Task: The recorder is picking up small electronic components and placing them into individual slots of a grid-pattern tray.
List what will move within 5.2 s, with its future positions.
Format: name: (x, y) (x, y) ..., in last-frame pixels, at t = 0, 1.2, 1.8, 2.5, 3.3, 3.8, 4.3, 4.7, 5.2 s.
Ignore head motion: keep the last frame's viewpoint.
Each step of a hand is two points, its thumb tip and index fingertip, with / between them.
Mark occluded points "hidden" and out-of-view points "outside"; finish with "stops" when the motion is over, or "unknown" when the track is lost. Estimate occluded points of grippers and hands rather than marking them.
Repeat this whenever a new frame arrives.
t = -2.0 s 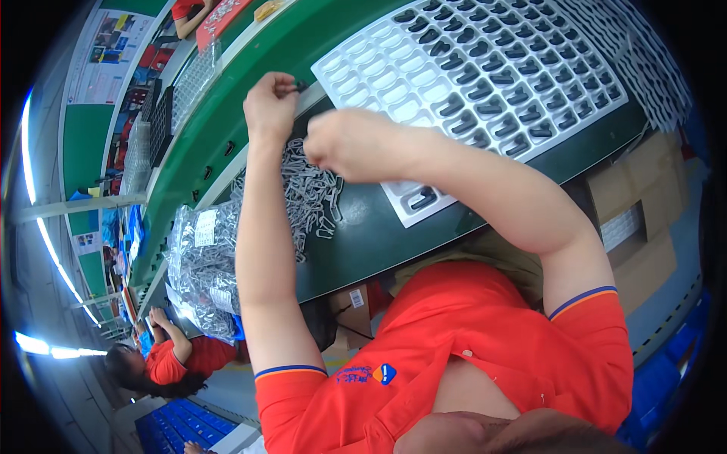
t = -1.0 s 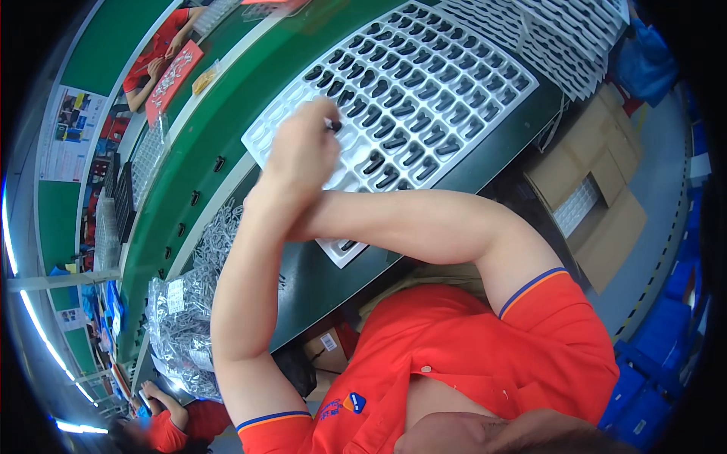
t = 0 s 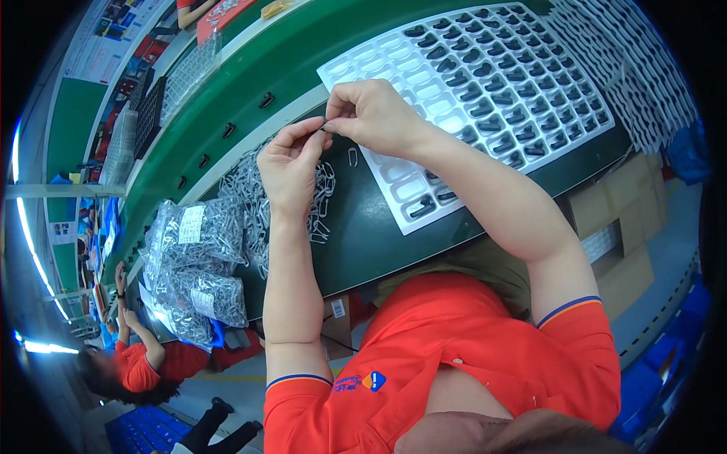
small black plastic part: (324, 126) (253, 117) stops
small black plastic part: hidden hidden hidden (314, 126) (296, 78) (260, 108) stops
small black plastic part: (421, 208) (421, 208) (421, 208) (421, 208) (421, 208) (421, 208) (427, 210) (320, 120) (320, 131)
gray plastic loop: hidden hidden hidden (321, 123) (295, 79) hidden hidden hidden hidden
gray plastic loop: hidden hidden hidden hidden hidden hidden (321, 113) (320, 113) (321, 131)
left hand: (324, 135)/(318, 119) (456, 130)/(460, 124) (406, 69)/(412, 54) (315, 134)/(307, 119) (292, 82)/(285, 69) (296, 81)/(285, 74) (407, 207)/(421, 200) (318, 129)/(316, 121) (328, 136)/(317, 118)
right hand: (332, 122)/(337, 117) (321, 161)/(314, 148) (341, 122)/(333, 116) (329, 118)/(332, 113) (336, 166)/(332, 165) (333, 162)/(326, 158) (326, 120)/(313, 112) (328, 107)/(325, 104) (333, 127)/(332, 124)

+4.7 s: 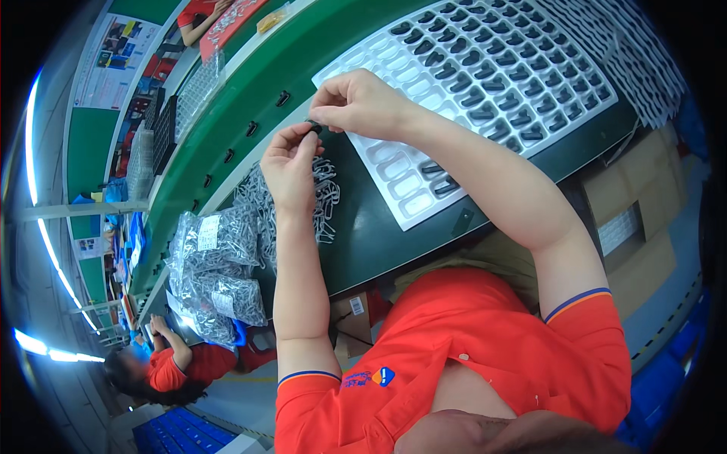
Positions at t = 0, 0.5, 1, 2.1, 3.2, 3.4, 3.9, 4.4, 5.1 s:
small black plastic part: (315, 127) (317, 138) (312, 133) (282, 97) stops
small black plastic part: hidden hidden hidden hidden (312, 132) (315, 134) (323, 131) (290, 87) hidden
gray plastic loop: (312, 121) (318, 138) (312, 135) hidden hidden hidden hidden hidden hidden
left hand: (315, 136)/(312, 128) (324, 142)/(313, 126) (306, 141)/(304, 129) (398, 199)/(401, 190) (319, 135)/(312, 123) (324, 138)/(316, 122) (317, 139)/(317, 128) (287, 87)/(278, 79) (406, 175)/(412, 170)
right hand: (318, 115)/(316, 113) (327, 133)/(327, 130) (327, 135)/(329, 126) (341, 146)/(331, 150) (324, 125)/(327, 121) (327, 126)/(329, 122) (330, 133)/(329, 123) (329, 162)/(327, 162) (311, 87)/(308, 84)

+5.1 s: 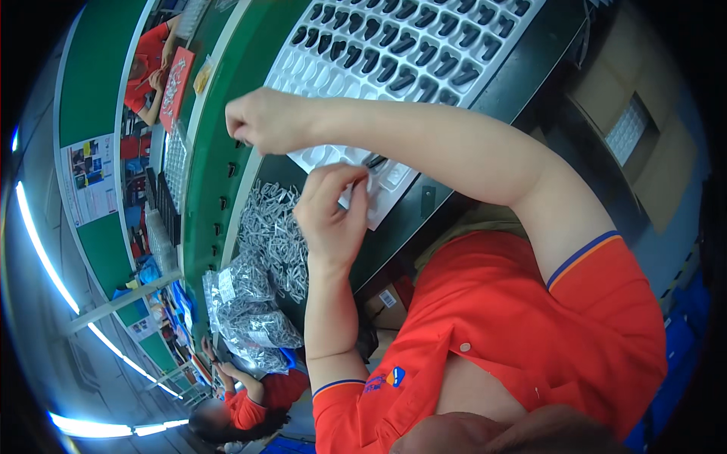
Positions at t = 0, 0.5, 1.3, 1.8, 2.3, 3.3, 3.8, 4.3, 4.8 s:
small black plastic part: (374, 162) (269, 159) (259, 173) (264, 162) (248, 138) (241, 164) stops
small black plastic part: hidden hidden hidden hidden hidden (396, 118) (239, 169) (256, 172) (267, 173)
gray plastic loop: hidden (241, 133) (270, 166) (267, 162) hidden hidden hidden hidden hidden
left hand: (354, 181)/(354, 175) (287, 164)/(282, 156) (275, 168)/(262, 158) (269, 170)/(264, 161) (247, 143)/(237, 136) (382, 120)/(387, 108) (240, 173)/(230, 166) (270, 171)/(266, 166) (276, 172)/(266, 160)
right hand: (240, 141)/(238, 140) (243, 130)/(241, 129) (273, 157)/(272, 152) (269, 159)/(272, 146) (299, 182)/(296, 182) (298, 222)/(303, 210) (308, 195)/(306, 199) (261, 174)/(260, 173) (273, 163)/(274, 157)

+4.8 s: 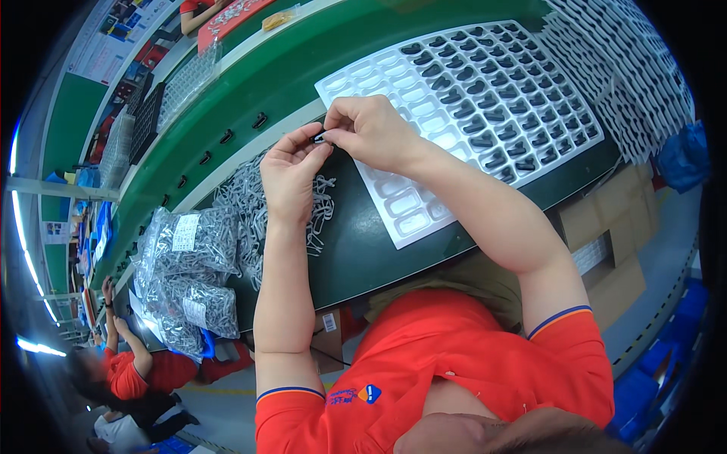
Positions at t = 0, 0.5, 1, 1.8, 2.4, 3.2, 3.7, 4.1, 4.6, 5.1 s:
small black plastic part: (319, 137) (319, 139) (278, 100) (262, 122) (262, 122) (262, 122) (262, 122) hidden hidden hidden
small black plastic part: hidden hidden hidden (427, 65) (286, 137) (315, 145) (309, 146) (277, 105) hidden hidden
gray plastic loop: hidden hidden hidden hidden (311, 161) (316, 146) (309, 148) hidden hidden hidden
left hand: (326, 143)/(318, 126) (313, 148)/(314, 135) (288, 96)/(286, 86) (422, 66)/(427, 59) (285, 138)/(281, 133) (322, 153)/(316, 135) (308, 152)/(309, 140) (273, 110)/(269, 98) (381, 51)/(383, 41) (397, 36)/(402, 29)
right hand: (330, 133)/(334, 128) (326, 145)/(331, 134) (325, 183)/(316, 180) (307, 189)/(295, 173) (321, 154)/(315, 150) (326, 141)/(330, 137) (322, 147)/(326, 142) (333, 179)/(327, 182) (327, 183)/(320, 184) (324, 173)/(309, 173)

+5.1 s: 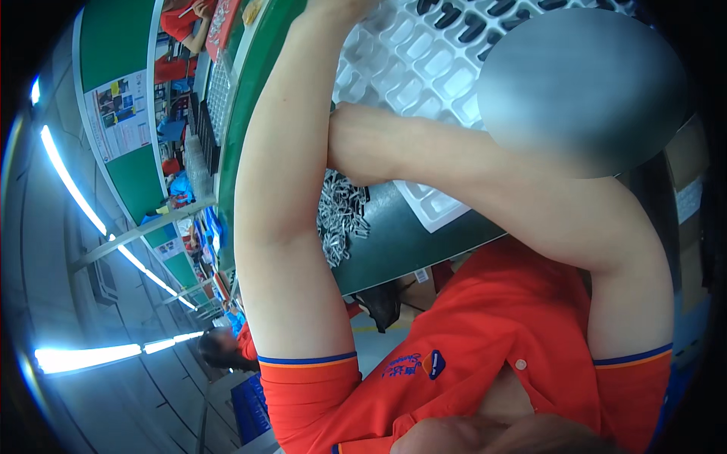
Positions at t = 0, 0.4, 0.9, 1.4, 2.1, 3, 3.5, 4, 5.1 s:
small black plastic part: hidden (288, 58) (306, 127) (321, 145) (333, 148) (324, 128) (299, 100) hidden hidden
gray plastic loop: hidden hidden (308, 125) hidden hidden (324, 127) (299, 101) hidden hidden
left hand: outside (286, 67)/(283, 61) (309, 136)/(303, 124) (336, 139)/(325, 131) (349, 141)/(342, 135) (326, 137)/(314, 121) (297, 107)/(288, 99) (295, 59)/(284, 51) (294, 112)/(292, 102)
right hand: (348, 154)/(334, 159) (335, 143)/(324, 145) (323, 125)/(328, 115) (330, 136)/(330, 131) (328, 127)/(330, 122) (334, 120)/(337, 115) (374, 141)/(372, 136) (362, 156)/(367, 154) (321, 113)/(321, 112)

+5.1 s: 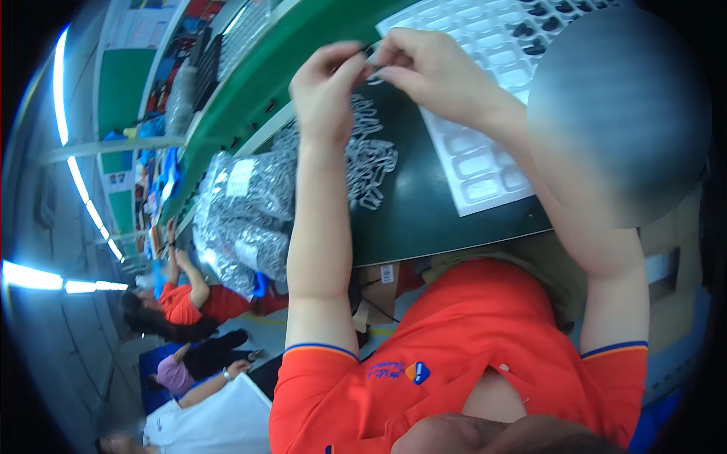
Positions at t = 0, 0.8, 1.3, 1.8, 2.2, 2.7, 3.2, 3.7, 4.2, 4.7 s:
small black plastic part: (368, 52) (381, 77) (353, 31) (340, 39) (330, 45) (330, 45) (330, 45) (330, 45) hidden hidden
small black plastic part: hidden hidden hidden (522, 31) (512, 19) (355, 59) (379, 86) (377, 86) (347, 58) hidden
gray plastic loop: (374, 78) (381, 79) (355, 32) hidden hidden hidden hidden hidden hidden hidden
gray plastic loop: hidden hidden hidden hidden hidden (366, 95) (381, 86) (377, 87) (346, 60) hidden
left hand: (358, 57)/(357, 49) (378, 90)/(373, 73) (345, 33)/(341, 25) (486, 15)/(491, 6) (496, 10)/(499, 4) (359, 65)/(350, 54) (383, 93)/(378, 83) (383, 91)/(376, 74) (341, 63)/(337, 54) outside
right hand: (388, 69)/(387, 69) (387, 76)/(395, 73) (384, 115)/(371, 111) (371, 118)/(357, 114) (371, 116)/(350, 110) (377, 97)/(372, 90) (387, 78)/(387, 72) (391, 81)/(396, 78) (384, 115)/(394, 105) (398, 135)/(396, 132)

